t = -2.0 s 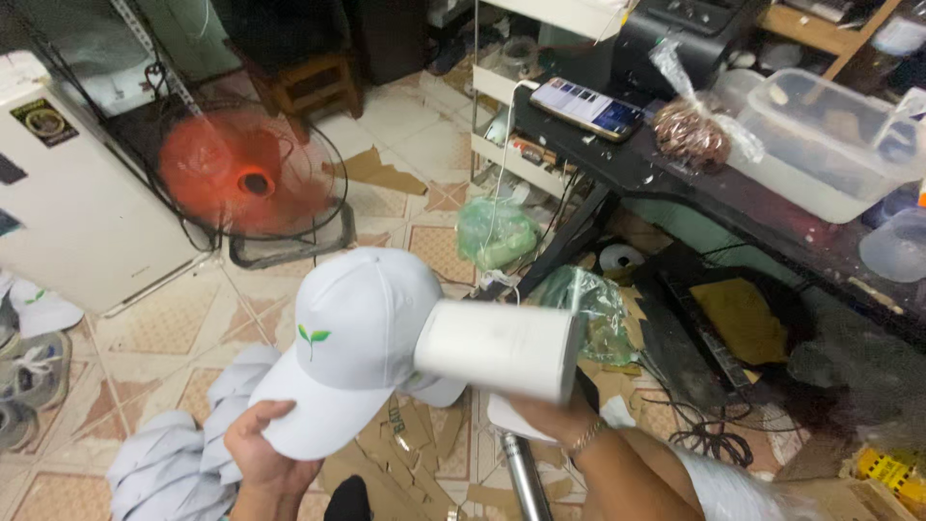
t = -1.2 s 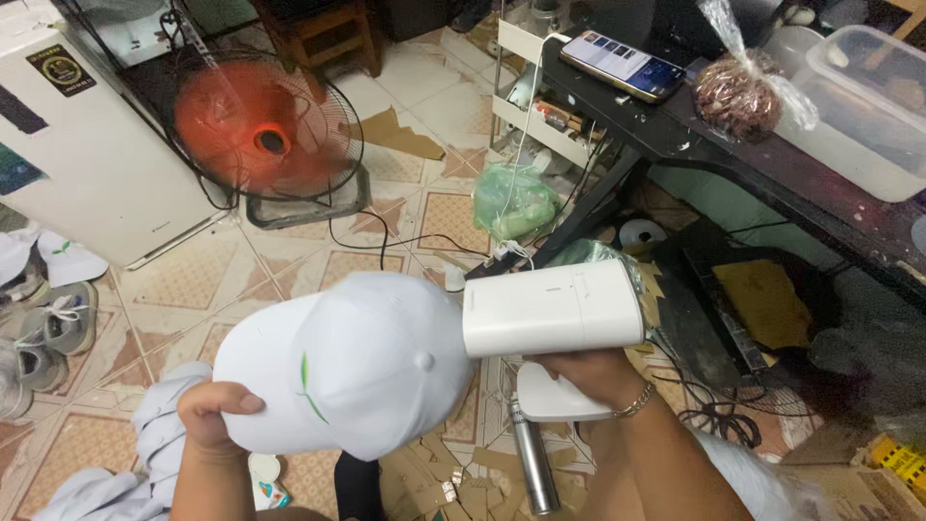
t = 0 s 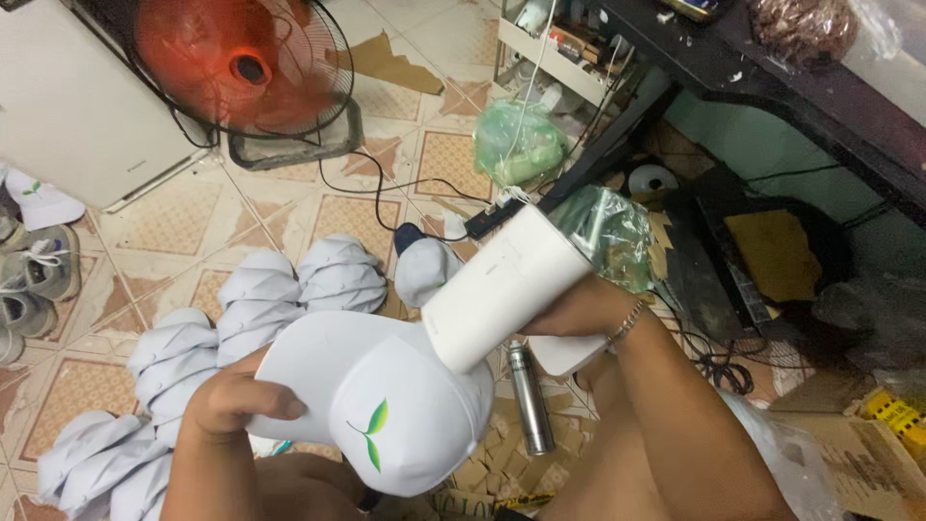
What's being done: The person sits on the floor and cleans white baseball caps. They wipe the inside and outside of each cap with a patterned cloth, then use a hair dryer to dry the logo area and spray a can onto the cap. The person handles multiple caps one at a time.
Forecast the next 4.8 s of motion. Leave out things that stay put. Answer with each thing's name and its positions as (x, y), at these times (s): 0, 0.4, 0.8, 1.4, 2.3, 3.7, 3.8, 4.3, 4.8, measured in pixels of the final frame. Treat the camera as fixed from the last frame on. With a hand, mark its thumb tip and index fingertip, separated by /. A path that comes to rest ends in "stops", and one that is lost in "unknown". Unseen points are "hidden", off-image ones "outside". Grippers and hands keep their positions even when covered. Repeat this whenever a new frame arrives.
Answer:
white baseball cap with green sprout logo: (376, 398) (390, 415) (398, 406) (412, 332) (422, 320) (386, 258) (383, 250) (368, 240) (386, 254)
white handheld dryer: (506, 287) (494, 294) (518, 286) (526, 269) (494, 293) (519, 259) (502, 269) (492, 268) (515, 253)
left hand: (277, 410)/(329, 357) (294, 416)/(348, 365) (297, 403)/(343, 359) (376, 356)/(395, 315) (420, 342)/(424, 335) (376, 326)/(382, 273) (385, 319)/(389, 273) (362, 320)/(368, 266) (369, 324)/(380, 279)
right hand: (518, 335)/(508, 289) (517, 339)/(500, 298) (532, 330)/(518, 285) (533, 313)/(531, 275) (526, 333)/(524, 295) (487, 293)/(496, 274) (475, 302)/(486, 290) (473, 299)/(474, 310) (489, 296)/(493, 301)

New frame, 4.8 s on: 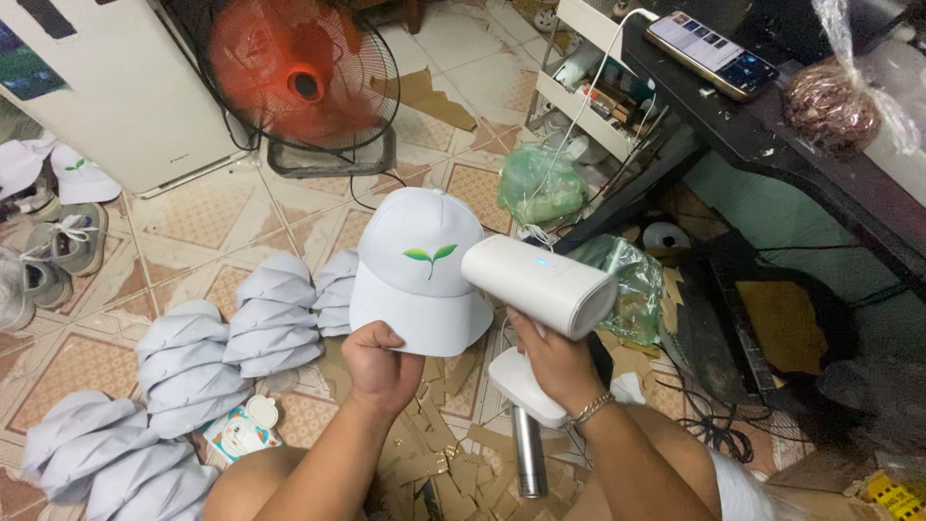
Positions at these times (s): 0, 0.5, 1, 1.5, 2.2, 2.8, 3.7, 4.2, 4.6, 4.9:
white baseball cap with green sprout logo: (418, 271) (415, 270) (415, 280) (422, 286) (425, 298) (428, 289) (411, 276) stops
white handheld dryer: (538, 287) (503, 314) (526, 289) (562, 279) (575, 265) (568, 284) (540, 290) (531, 307) (513, 312) (522, 310)
left hand: (393, 335)/(408, 293) (429, 344)/(433, 326) (428, 349)/(433, 339) (389, 352)/(401, 326) (376, 359)/(383, 346) (375, 347)/(406, 292) (368, 348)/(394, 287) (366, 349)/(392, 285) (391, 349)/(402, 319) (384, 354)/(401, 311)
right hand: (509, 324)/(511, 330) (494, 344)/(502, 317) (510, 324)/(514, 307) (540, 306)/(539, 306) (558, 303)/(558, 291) (548, 322)/(553, 302) (517, 329)/(518, 328) (509, 332)/(506, 331) (499, 325)/(508, 311) (505, 326)/(512, 318)

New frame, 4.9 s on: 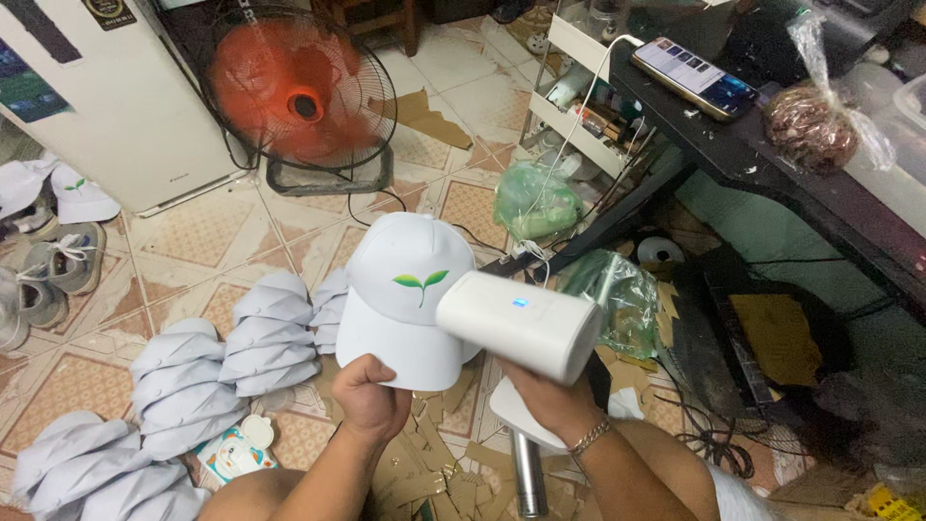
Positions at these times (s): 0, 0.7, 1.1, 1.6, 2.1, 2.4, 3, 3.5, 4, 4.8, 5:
white baseball cap with green sprout logo: (407, 297) (402, 299) (418, 297) (442, 326) (466, 344) (470, 345) (449, 308) (416, 297) (411, 300) (401, 304) (400, 302)
white handheld dryer: (518, 326) (517, 312) (610, 275) (591, 268) (608, 291) (611, 297) (639, 288) (552, 332) (549, 326) (534, 341) (528, 352)
left hand: (382, 371)/(398, 328) (371, 365)/(389, 307) (337, 334)/(379, 290) (305, 312)/(395, 293) (413, 416)/(425, 368) (409, 398)/(445, 363) (396, 371)/(425, 316) (404, 363)/(412, 324) (423, 374)/(425, 372) (419, 377)/(418, 376) (415, 380)/(416, 377)
right hand: (501, 342)/(509, 334) (509, 342)/(514, 307) (566, 289)/(566, 285) (569, 283)/(549, 277) (570, 285)/(560, 284) (571, 291)/(568, 288) (594, 292)/(590, 294) (536, 358)/(541, 340) (533, 370)/(536, 340) (528, 373)/(526, 340) (520, 371)/(520, 339)

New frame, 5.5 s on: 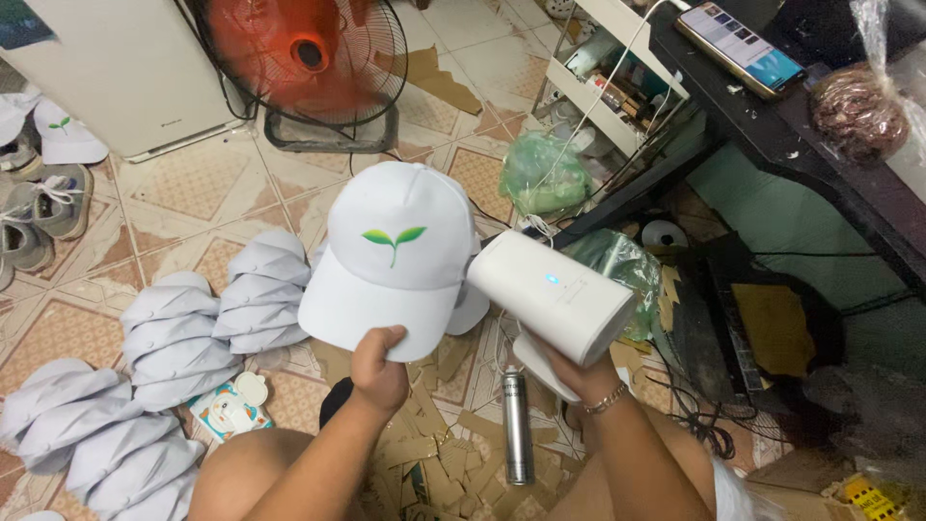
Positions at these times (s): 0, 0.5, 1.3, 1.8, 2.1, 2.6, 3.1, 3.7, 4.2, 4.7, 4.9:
white baseball cap with green sprout logo: (391, 258) (365, 250) (387, 259) (378, 231) (403, 245) (415, 241) (421, 245) (420, 248) (418, 238) (394, 237) (404, 243)
white handheld dryer: (550, 297) (436, 341) (424, 392) stops
silver spray can: (515, 426) (515, 426) (515, 425) (523, 262) (573, 307) (548, 299) (533, 259) (508, 261) (502, 228) (537, 297) (534, 384)
stuffing bundle of watermelon plush, green plastic and brown patterned wrap: hidden hidden hidden hidden hidden hidden hidden hidden (350, 193) (326, 211) (336, 245)
left hand: (402, 334)/(401, 332) (372, 321)/(371, 320) (370, 308)/(365, 264) (392, 285)/(384, 245) (409, 293)/(411, 258) (427, 290)/(427, 258) (425, 308)/(425, 260) (422, 318)/(422, 269) (447, 332)/(441, 295) (429, 320)/(422, 286) (429, 316)/(429, 280)
right hand: (525, 332)/(531, 304) (432, 372)/(446, 345) (493, 395)/(517, 384) (516, 271)/(536, 228) (624, 271)/(596, 201) (524, 275)/(558, 227) (503, 276)/(526, 237) (483, 276)/(508, 233) (477, 239)/(503, 194) (512, 287)/(535, 252) (506, 355)/(534, 324)

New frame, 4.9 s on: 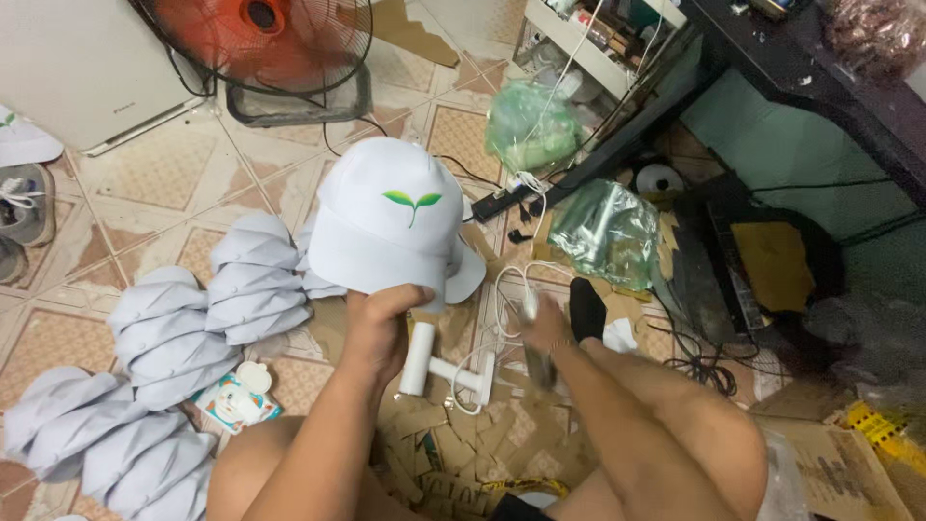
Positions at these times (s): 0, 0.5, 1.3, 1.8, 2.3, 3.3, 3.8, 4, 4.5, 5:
white baseball cap with green sprout logo: (388, 220) (413, 235) (501, 517) outside (632, 405) (398, 261) (374, 262) (372, 272) (404, 269) (407, 239)
silver spray can: (537, 344) (527, 357) (527, 326) stops
stuffing bundle of watermelon plush, green plastic and brown patterned wrap: (315, 229) (359, 332) outside outside (388, 510) (512, 377) stops
printed cardboard strip: hidden hidden hidden hidden hidden hidden (437, 451) (437, 451) (434, 457) (536, 366)
left hand: (422, 295)/(419, 256) (438, 274)/(431, 236) outside/(511, 519) outside outside/(334, 491) (365, 288)/(382, 292) (349, 285)/(373, 291) (347, 286)/(374, 296) (378, 285)/(398, 292) (382, 327)/(395, 325)
right hand: (507, 320)/(532, 286) (508, 322)/(529, 289) (578, 481)/(560, 468) outside/(554, 507) (697, 422)/(712, 410) (460, 383)/(463, 371) (424, 414)/(406, 390) (428, 442)/(424, 414) (445, 470)/(439, 464) (534, 325)/(535, 298)

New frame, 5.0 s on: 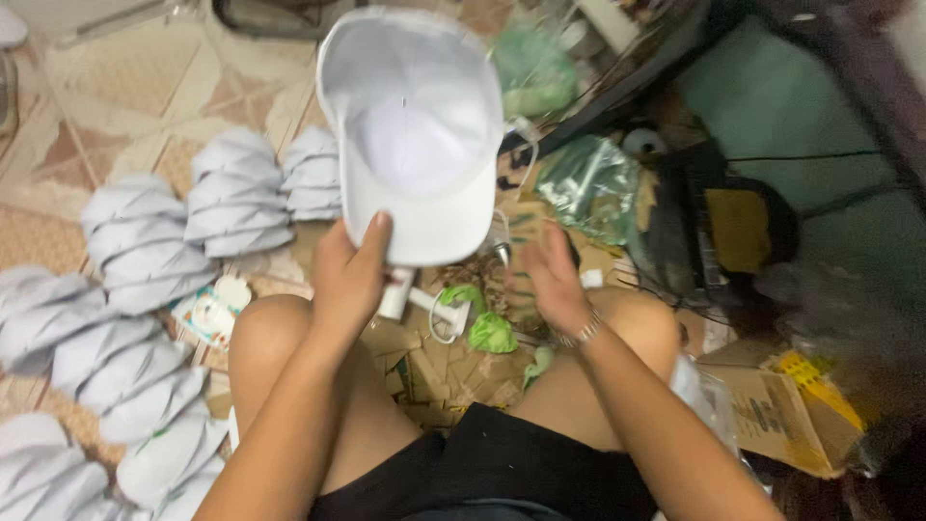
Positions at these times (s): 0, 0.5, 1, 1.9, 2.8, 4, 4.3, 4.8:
white baseball cap with green sprout logo: (412, 133) (491, 444) (497, 435) (490, 436) (496, 422) (482, 445) (477, 443) (466, 411)
printed cardboard strip: (527, 260) outside outside (550, 448) (511, 505) (526, 513) (519, 509) hidden
left hand: (383, 216)/(392, 222) (427, 473)/(390, 428) (462, 453)/(489, 405) (458, 444)/(449, 367) (441, 470)/(448, 462) (417, 454)/(455, 415) (431, 465)/(474, 405) outside/(508, 408)
right hand: (522, 242)/(525, 220) (540, 436)/(531, 415) (496, 446)/(479, 442) (513, 391)/(509, 387) (492, 426)/(497, 405) (559, 438)/(524, 429) (570, 459)/(545, 451) (527, 440)/(567, 387)

